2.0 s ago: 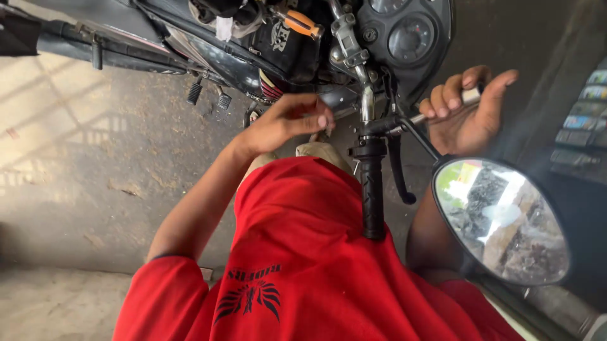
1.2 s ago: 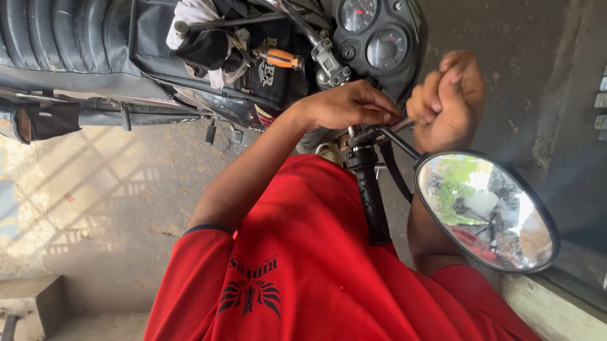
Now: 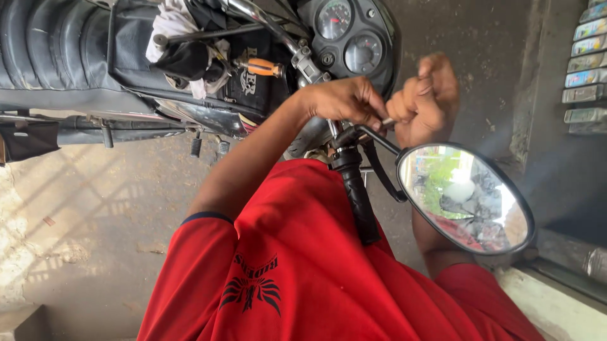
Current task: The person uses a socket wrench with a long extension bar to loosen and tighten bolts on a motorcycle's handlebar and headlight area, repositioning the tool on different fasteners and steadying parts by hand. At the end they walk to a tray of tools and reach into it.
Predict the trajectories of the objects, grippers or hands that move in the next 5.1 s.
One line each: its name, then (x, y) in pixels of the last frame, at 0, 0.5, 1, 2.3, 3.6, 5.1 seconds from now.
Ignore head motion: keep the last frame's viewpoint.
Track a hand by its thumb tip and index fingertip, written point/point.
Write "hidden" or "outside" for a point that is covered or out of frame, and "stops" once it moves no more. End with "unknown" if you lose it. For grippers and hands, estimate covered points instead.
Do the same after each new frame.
steel socket extension bar: (391, 121) (380, 113) (371, 119) (341, 112) (355, 116) (370, 115)
steel sliding T-handle bar: (211, 34) (211, 34) (211, 34) (211, 34) (211, 34) (236, 46)
left hand: (375, 128)/(385, 127) (371, 127)/(381, 125) (364, 131)/(371, 132) (355, 139)/(371, 139) (363, 135)/(375, 136) (211, 52)/(208, 32)
right hand: (416, 82)/(417, 73) (408, 76)/(397, 72) (406, 89)/(381, 111) (392, 80)/(369, 84) (411, 78)/(389, 81) (456, 82)/(393, 96)

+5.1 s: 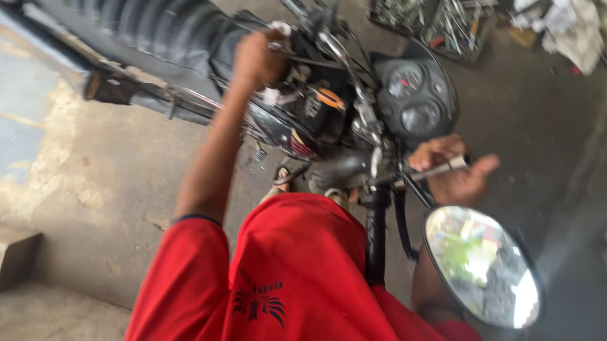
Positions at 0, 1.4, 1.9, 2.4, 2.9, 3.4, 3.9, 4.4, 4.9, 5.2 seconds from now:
steel socket extension bar: (434, 170) (427, 154) (427, 154) (427, 154) (427, 154) (420, 147) (403, 150) (406, 145) (410, 141) (418, 129)
steel sliding T-handle bar: (305, 60) hidden outside outside (522, 74) (450, 113) (426, 142) (427, 143) (432, 139) (441, 139)

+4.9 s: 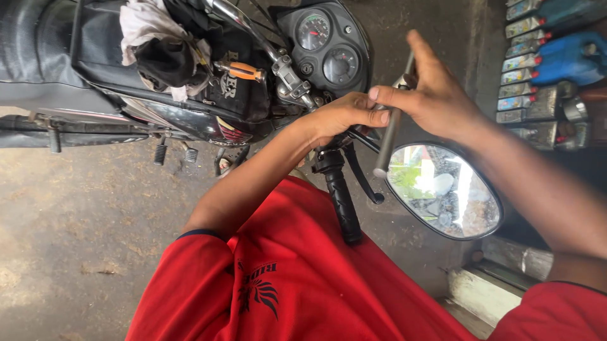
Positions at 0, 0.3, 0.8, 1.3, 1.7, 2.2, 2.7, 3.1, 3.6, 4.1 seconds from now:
steel socket extension bar: (375, 114) (381, 101) (376, 100) (379, 114) (373, 121) (383, 122) (370, 114) (369, 107) (367, 100) hidden
steel sliding T-handle bar: (397, 109) (410, 110) (410, 103) (398, 88) (418, 108) (425, 107) (411, 92) (375, 128) (403, 80) (365, 99)
left hand: (389, 119)/(394, 121) (413, 143)/(388, 129) (418, 130)/(372, 131) (394, 130)/(387, 132) (392, 109)/(397, 133) (398, 114)/(402, 129) (389, 105)/(399, 109) (396, 120)/(399, 118) (396, 106)/(386, 110) (395, 119)/(384, 128)
right hand: (377, 98)/(413, 30) (383, 109)/(375, 28) (384, 108)/(353, 34) (385, 109)/(397, 77) (414, 96)/(403, 108) (405, 96)/(424, 32) (378, 88)/(370, 17) (402, 122)/(385, 125) (461, 104)/(439, 111) (318, 104)/(319, 86)

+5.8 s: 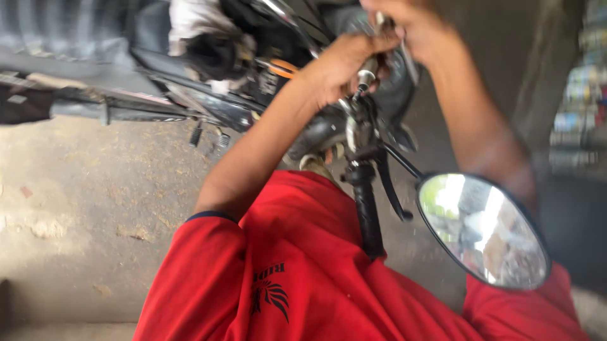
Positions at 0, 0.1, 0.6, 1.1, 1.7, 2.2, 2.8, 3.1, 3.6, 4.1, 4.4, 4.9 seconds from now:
steel socket extension bar: (369, 66) (364, 75) (371, 197) (375, 262) (249, 189) (196, 94) (177, 101) (200, 105) (191, 103) (150, 50) (174, 70) (187, 77)
steel sliding T-handle bar: (402, 40) (384, 46) (454, 149) (379, 260) (285, 195) (245, 114) (226, 136) (237, 147) (233, 124) (172, 108) (204, 105) (207, 121)
black and white rag bundle: (211, 45) (211, 45) (211, 45) (211, 45) (211, 45) (175, 42) (158, 43) (166, 46) (163, 48) (165, 49) (179, 55) (193, 63)
left hand: (400, 26)/(385, 52) (387, 38)/(382, 68) (260, 126)/(263, 138) (136, 85)/(105, 67) (67, 13)/(70, 2) (128, 42)/(140, 19) (122, 49)/(124, 42) (135, 38)/(132, 29) (144, 45)/(160, 49) (139, 22)/(148, 33) (136, 14)/(148, 24) (165, 26)/(172, 37)
right hand: outside/(378, 9) (376, 21)/(372, 35) (473, 150)/(455, 157) (384, 258)/(375, 258) (260, 202)/(263, 190) (211, 114)/(212, 100) (183, 119)/(187, 104) (202, 129)/(207, 114) (203, 121)/(196, 110) (163, 84)/(165, 65) (176, 95)/(181, 82) (194, 103)/(200, 89)

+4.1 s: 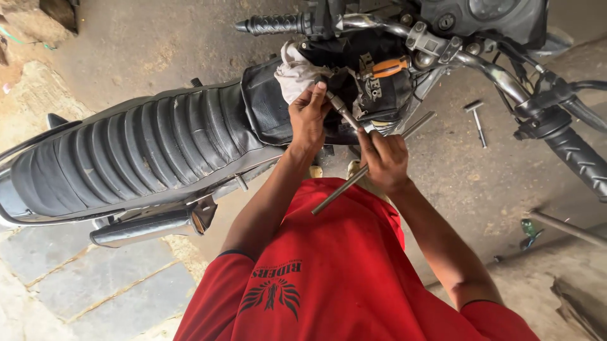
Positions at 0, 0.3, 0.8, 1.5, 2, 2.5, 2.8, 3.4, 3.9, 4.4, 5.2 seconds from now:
steel socket extension bar: (347, 116) (356, 119) (360, 118) (374, 122) (380, 127) (377, 119) (379, 126) (410, 168) (458, 205) (491, 230) (509, 232)
steel sliding T-handle bar: (375, 163) (389, 145) (386, 154) (394, 154) (397, 154) (431, 156) (425, 171) (456, 215) (496, 250) (556, 287) (579, 319)
black and white rag bundle: (313, 81) (329, 84) (337, 86) (347, 86) (352, 88) (345, 87) (346, 87) (337, 124) stops
small metal bolt: hidden hidden hidden hidden hidden hidden hidden hidden hidden (477, 195) (489, 202)
left hand: (320, 85)/(327, 91) (324, 83)/(334, 87) (339, 78)/(341, 83) (352, 80)/(361, 85) (361, 91)/(367, 97) (353, 87)/(360, 93) (353, 81)/(359, 83) (322, 102)/(294, 93) (403, 143)/(408, 128) (464, 192)/(470, 179) (483, 206)/(492, 196)
right hand: (361, 142)/(363, 126) (362, 143)/(363, 128) (372, 141)/(372, 125) (385, 142)/(376, 132) (391, 144)/(384, 137) (387, 146)/(384, 126) (387, 148)/(392, 128) (417, 197)/(420, 178) (457, 227)/(463, 213) (494, 248)/(499, 236) (512, 250)/(527, 239)

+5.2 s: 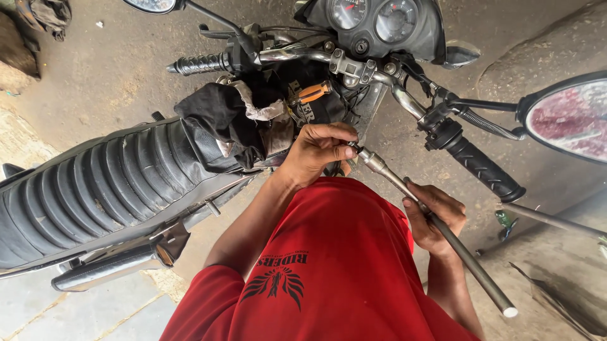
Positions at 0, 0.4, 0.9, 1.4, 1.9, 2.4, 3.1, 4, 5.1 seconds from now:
steel socket extension bar: (392, 177) (390, 172) (379, 152) (290, 52) (277, 42) (295, 50) stops
steel sliding T-handle bar: (460, 250) (457, 244) (440, 203) (290, 101) (251, 77) (269, 87) stops
small metal bolt: (355, 147) (356, 138) (310, 96) (270, 98) (238, 100) (266, 95) (305, 105) (336, 128) (354, 125)
left hand: (350, 152)/(355, 140) (351, 142)/(360, 128) (302, 95)/(308, 83) (188, 115)/(187, 106) (223, 97)/(227, 87) (257, 92)/(267, 84) (291, 112)/(296, 98) (323, 136)/(325, 121) (342, 128)/(346, 114)
right hand: (405, 197)/(411, 181) (400, 194)/(407, 177) (392, 174)/(394, 157) (294, 96)/(295, 65) (268, 89)/(272, 60) (272, 109)/(273, 95) (313, 107)/(318, 98) (339, 137)/(346, 118) (366, 121)/(358, 129)

